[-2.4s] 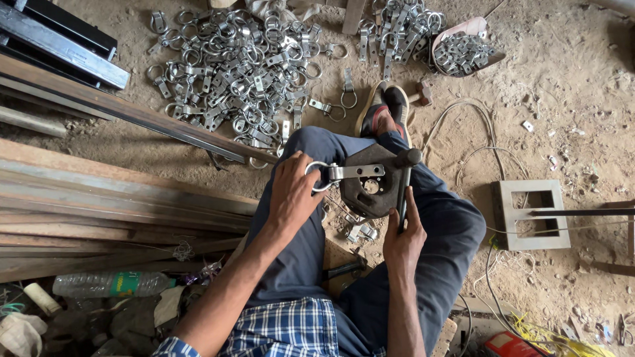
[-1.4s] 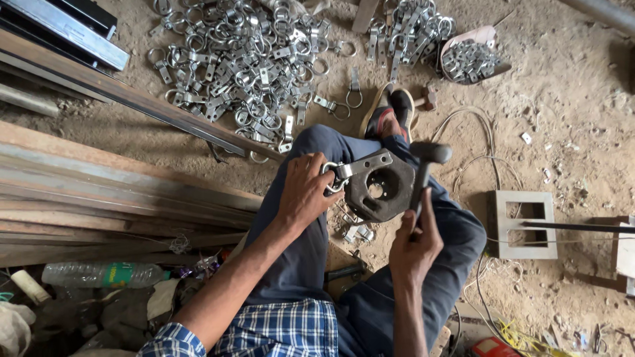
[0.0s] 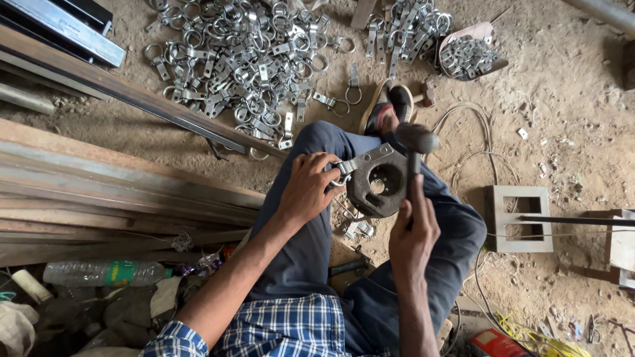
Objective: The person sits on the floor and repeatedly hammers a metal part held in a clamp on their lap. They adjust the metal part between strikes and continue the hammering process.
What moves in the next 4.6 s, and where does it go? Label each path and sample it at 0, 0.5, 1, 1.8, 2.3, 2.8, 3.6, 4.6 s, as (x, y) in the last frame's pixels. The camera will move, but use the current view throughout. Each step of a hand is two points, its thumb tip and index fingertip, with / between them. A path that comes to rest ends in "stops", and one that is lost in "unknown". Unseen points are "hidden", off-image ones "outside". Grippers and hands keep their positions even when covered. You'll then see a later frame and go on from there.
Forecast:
steel hammer with dark handle: (414, 169) (387, 174) (405, 176) (382, 177) (427, 168) (378, 178) (386, 174) (421, 190)
left hand: (343, 190)/(337, 176) (342, 193)/(329, 180) (341, 193)/(331, 181) (341, 193)/(332, 181) (339, 190)/(330, 181) (341, 193)/(332, 182) (340, 194)/(334, 180) (335, 155)/(326, 158)
right hand: (407, 200)/(418, 174) (385, 206)/(391, 178) (401, 206)/(418, 181) (382, 209)/(388, 181) (413, 204)/(430, 178) (380, 212)/(383, 184) (381, 218)/(386, 191) (411, 213)/(427, 196)

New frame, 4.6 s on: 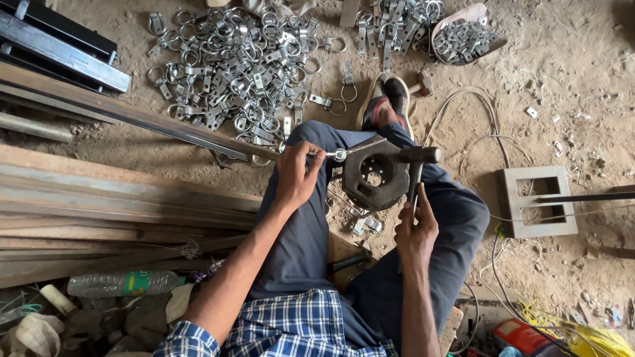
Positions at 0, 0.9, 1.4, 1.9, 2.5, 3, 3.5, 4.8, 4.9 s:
steel hammer with dark handle: (415, 178) (388, 175) (370, 180) (384, 186) (385, 186) (385, 187) (384, 190) (383, 172) (392, 171)
left hand: (325, 152)/(318, 156) (335, 181)/(330, 168) (334, 183)/(328, 166) (327, 153)/(320, 144) (311, 145)/(310, 153) (313, 134)/(317, 145) (315, 139)/(322, 146) (321, 146)/(329, 155) (321, 146)/(329, 155)
right hand: (407, 202)/(422, 184) (386, 205)/(395, 180) (377, 212)/(380, 188) (387, 216)/(392, 192) (386, 214)/(394, 191) (388, 214)/(394, 191) (388, 219)/(393, 196) (382, 201)/(390, 176) (387, 200)/(397, 175)

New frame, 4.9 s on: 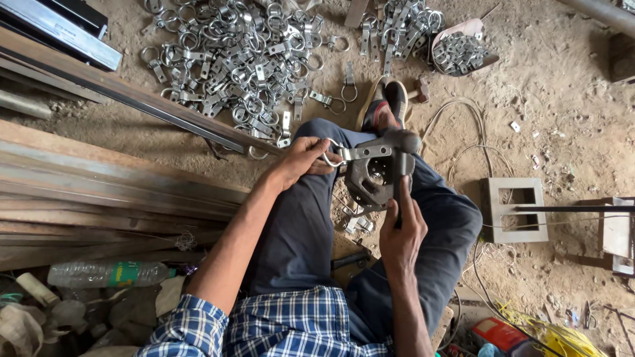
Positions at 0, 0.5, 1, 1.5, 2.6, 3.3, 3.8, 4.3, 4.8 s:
steel hammer with dark handle: (401, 171) (379, 173) (401, 156) (394, 195) (437, 228) (433, 219) (434, 220) (436, 223) (439, 222)
silver metal bracket with ring: (355, 154) (352, 151) (356, 154) (354, 155) (352, 157) (371, 172) (369, 165) (376, 167) (376, 167)
dark steel punch: (351, 260) (351, 260) (351, 260) (351, 260) (351, 260) (351, 260) (351, 260) (351, 260) (359, 249)
left hand: (327, 141)/(333, 151) (325, 139)/(331, 150) (326, 139)/(331, 150) (325, 139)/(330, 148) (323, 140)/(329, 152) (345, 146)/(347, 138) (342, 142)/(345, 137) (359, 241)/(353, 226) (345, 250)/(353, 239)
right hand: (394, 199)/(406, 175) (379, 205)/(386, 177) (396, 189)/(405, 165) (394, 221)/(400, 198) (425, 245)/(439, 227) (422, 239)/(437, 217) (434, 240)/(441, 215) (432, 238)/(442, 215) (433, 243)/(429, 226)

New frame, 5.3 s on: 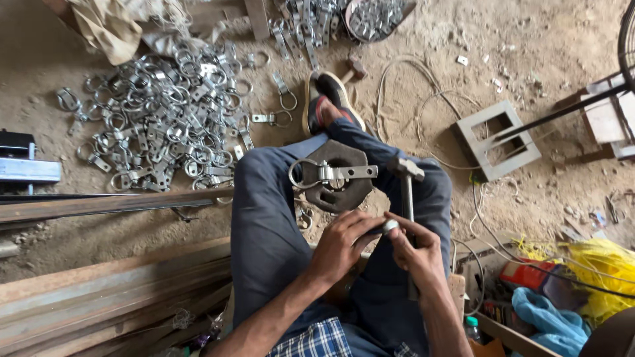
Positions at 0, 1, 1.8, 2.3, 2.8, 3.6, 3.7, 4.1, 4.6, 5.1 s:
steel hammer with dark handle: (408, 203) (394, 171) (402, 168) (401, 168) (401, 166) (403, 165) (404, 166) (406, 166) (463, 180) (415, 202)
dark steel punch: (377, 229) (366, 177) (367, 174) (372, 174) (371, 173) (370, 172) (370, 171) (374, 172) (375, 176) (372, 177)
left hand: (377, 235)/(380, 220) (332, 199)/(325, 164) (370, 190)/(367, 171) (369, 190)/(366, 171) (381, 186)/(379, 168) (372, 190)/(368, 167) (377, 189)/(372, 161) (379, 183)/(379, 167) stops
right hand: (391, 229)/(388, 216) (391, 179)/(381, 178) (394, 176)/(385, 174) (393, 170)/(384, 169) (389, 169)/(381, 168) (389, 169)/(383, 166) (390, 169)/(383, 168) (389, 168)/(384, 166) (442, 213)/(483, 193) (411, 224)/(411, 231)

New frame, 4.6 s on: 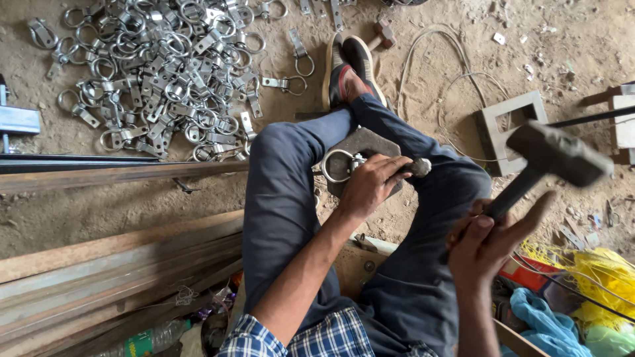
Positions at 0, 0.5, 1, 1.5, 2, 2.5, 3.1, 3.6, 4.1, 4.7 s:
steel hammer with dark handle: (520, 186) (452, 202) (448, 205) (431, 204) (506, 260) (468, 234) (467, 231) (466, 231) (455, 235) (430, 202)
silver metal bracket with ring: (357, 165) (357, 165) (357, 165) (357, 165) (373, 165) (371, 161) (364, 164) (358, 165) stops
dark steel punch: (409, 169) (407, 167) (402, 169) (392, 169) (371, 154) (382, 169) (379, 164) (388, 164) (398, 165) (400, 168)
left hand: (409, 175)/(409, 157) (409, 174)/(406, 156) (404, 178)/(402, 160) (398, 179)/(398, 166) (392, 163)/(389, 154) (400, 171)/(394, 161) (395, 169)/(391, 156) (397, 171)/(394, 157) (397, 171)/(400, 154) (393, 177)/(393, 158)
right hand: (491, 222)/(540, 204) (447, 227)/(443, 232) (450, 232)/(445, 234) (431, 236)/(445, 227) (525, 273)/(481, 246) (473, 236)/(451, 220) (473, 235)/(449, 220) (490, 234)/(446, 223) (462, 235)/(435, 227) (431, 227)/(425, 243)

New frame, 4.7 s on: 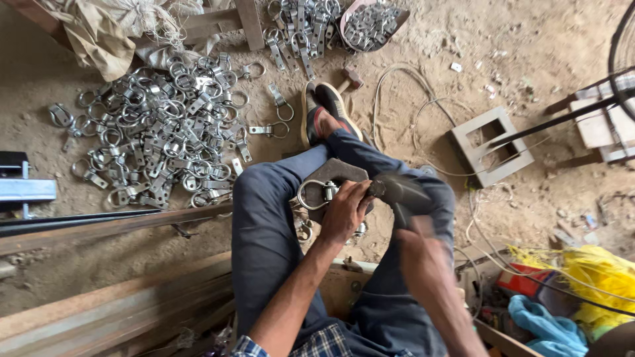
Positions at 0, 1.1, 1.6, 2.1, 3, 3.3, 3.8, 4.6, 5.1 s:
steel hammer with dark handle: (405, 218) (439, 253) (438, 253) (435, 254) (437, 254) (430, 253) (561, 264) (436, 266) (438, 257)
silver metal bracket with ring: (333, 192) (347, 185) (340, 184) (334, 185) (334, 185) (334, 185) (334, 185) (350, 186) (348, 182)
dark steel punch: (373, 189) (357, 184) (365, 182) (366, 180) (368, 179) (370, 181) (372, 183) (336, 171) (354, 178)
left hand: (369, 198)/(366, 182) (371, 188)/(369, 177) (376, 187)/(371, 176) (375, 187)/(371, 173) (373, 188)/(372, 174) (372, 187)/(371, 171) (374, 189)/(371, 173) (352, 174)/(351, 169) (372, 184)/(368, 175)
right hand: (408, 241)/(407, 257) (450, 257)/(422, 255) (449, 254)/(420, 253) (449, 256)/(417, 253) (448, 253)/(417, 252) (441, 253)/(415, 258) (502, 286)/(518, 257) (448, 275)/(426, 278) (450, 262)/(427, 268)

